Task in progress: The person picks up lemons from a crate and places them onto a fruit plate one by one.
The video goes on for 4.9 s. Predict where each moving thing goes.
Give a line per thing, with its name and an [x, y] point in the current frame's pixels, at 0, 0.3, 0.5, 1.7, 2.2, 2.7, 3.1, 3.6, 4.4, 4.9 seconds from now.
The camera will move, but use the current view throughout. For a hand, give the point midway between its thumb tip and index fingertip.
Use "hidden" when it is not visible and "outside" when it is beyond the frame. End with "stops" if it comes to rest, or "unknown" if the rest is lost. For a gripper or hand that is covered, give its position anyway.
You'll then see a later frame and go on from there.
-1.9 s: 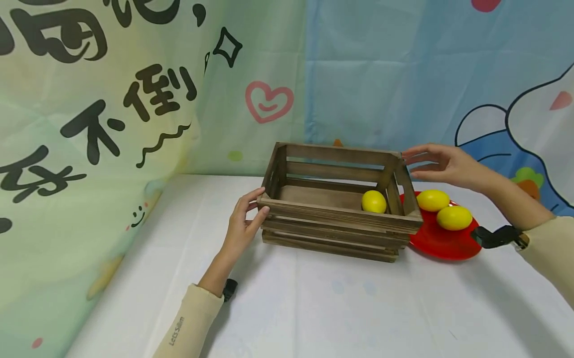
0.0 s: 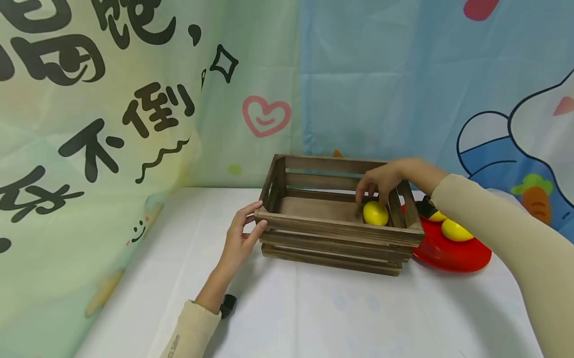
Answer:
yellow lemon: [376, 214] [376, 214] [376, 214] [375, 218] [372, 217] [365, 215] [363, 214] [359, 204] [376, 192] [415, 188]
right hand: [378, 204] [379, 208] [380, 216] [383, 225] [380, 223] [371, 220] [368, 219] [364, 204] [383, 191] [421, 188]

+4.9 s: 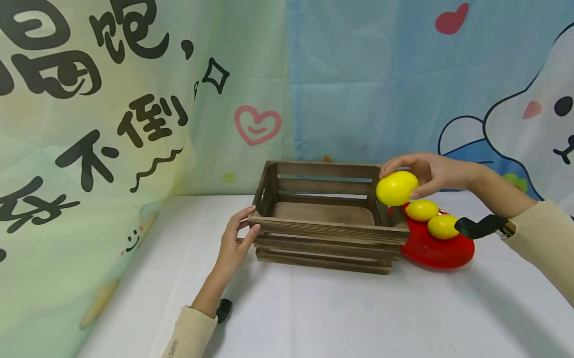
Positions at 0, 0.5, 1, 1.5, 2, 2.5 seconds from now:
yellow lemon: [397, 188] [431, 201] [440, 218] [446, 238] [443, 244] hidden
right hand: [404, 188] [436, 198] [442, 213] [446, 228] [444, 234] unknown

